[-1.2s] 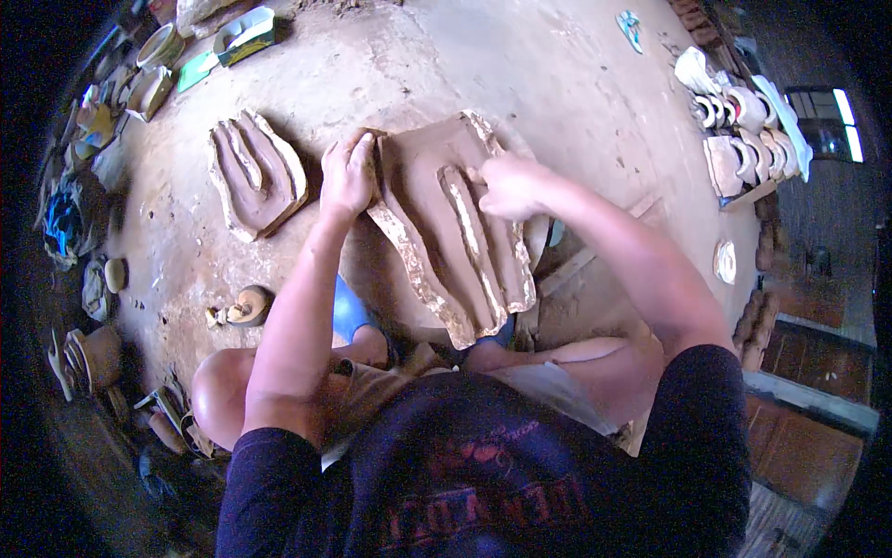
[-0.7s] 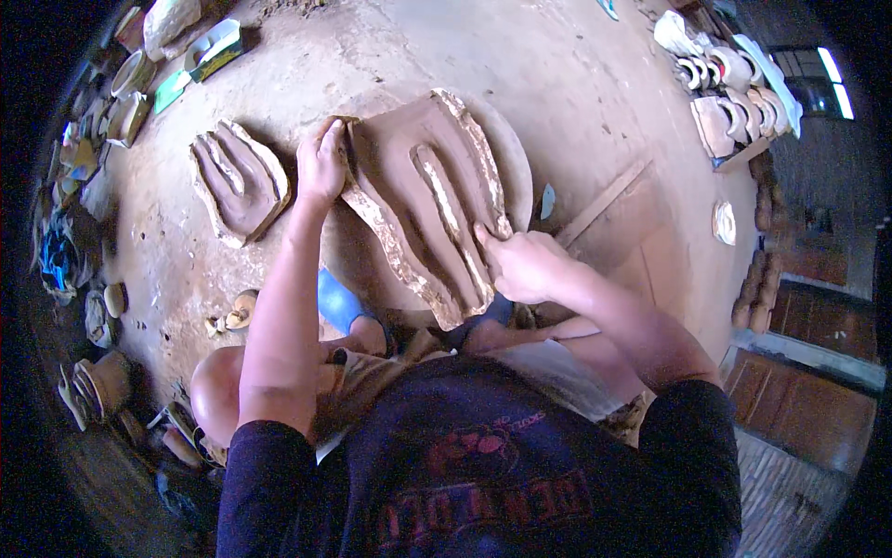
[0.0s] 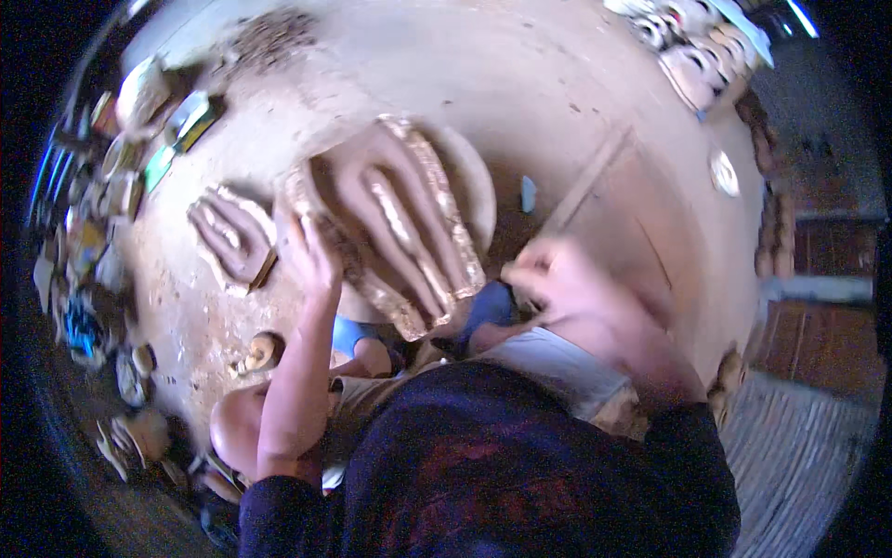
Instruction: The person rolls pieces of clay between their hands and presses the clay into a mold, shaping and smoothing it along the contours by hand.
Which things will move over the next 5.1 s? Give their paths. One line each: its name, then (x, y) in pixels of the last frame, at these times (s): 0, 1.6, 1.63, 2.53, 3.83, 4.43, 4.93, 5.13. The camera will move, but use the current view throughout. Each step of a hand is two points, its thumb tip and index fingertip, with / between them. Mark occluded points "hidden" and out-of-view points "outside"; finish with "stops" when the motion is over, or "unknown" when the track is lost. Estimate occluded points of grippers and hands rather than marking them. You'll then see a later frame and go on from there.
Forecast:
large clay-lined plaster mold: (387, 223) (377, 200) (369, 203) (332, 203) stops
round turntable board: (407, 223) (399, 222) (393, 225) (365, 237) stops
small roll of brown clay: hidden hidden hidden (425, 221) (334, 210) (304, 200) (262, 191) (230, 211)
left hand: (308, 218)/(284, 200) (330, 235)/(296, 214) (333, 233)/(298, 218) (393, 205)/(417, 183) (331, 183)/(270, 148) (234, 182)/(252, 148) (250, 182)/(271, 187) (231, 195)/(245, 193)
right hand: (517, 278)/(511, 265) (602, 285)/(614, 295) (602, 281)/(614, 292) (429, 334)/(417, 197) (323, 147)/(312, 121) (274, 169)/(283, 122) (281, 196)/(286, 184) (279, 199)/(288, 187)

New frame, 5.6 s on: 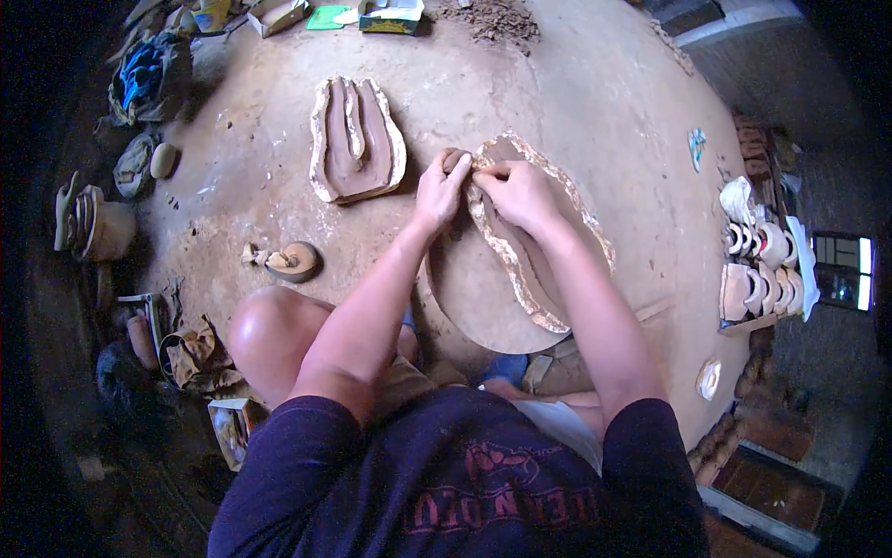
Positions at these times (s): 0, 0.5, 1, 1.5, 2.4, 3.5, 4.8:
small roll of brown clay: (454, 159) (465, 157) (465, 157) (464, 157) (464, 154) (471, 147) (446, 151)
left hand: (469, 158)/(463, 154) (490, 169)/(472, 153) (488, 166)/(471, 150) (484, 163)/(471, 151) (484, 161)/(474, 150) (489, 153)/(484, 144) (453, 159)/(457, 149)
right hand: (484, 180)/(488, 176) (493, 200)/(498, 201) (500, 221)/(505, 220) (513, 240)/(518, 232) (527, 273)/(534, 266) (536, 309)/(539, 299) (530, 340)/(542, 296)

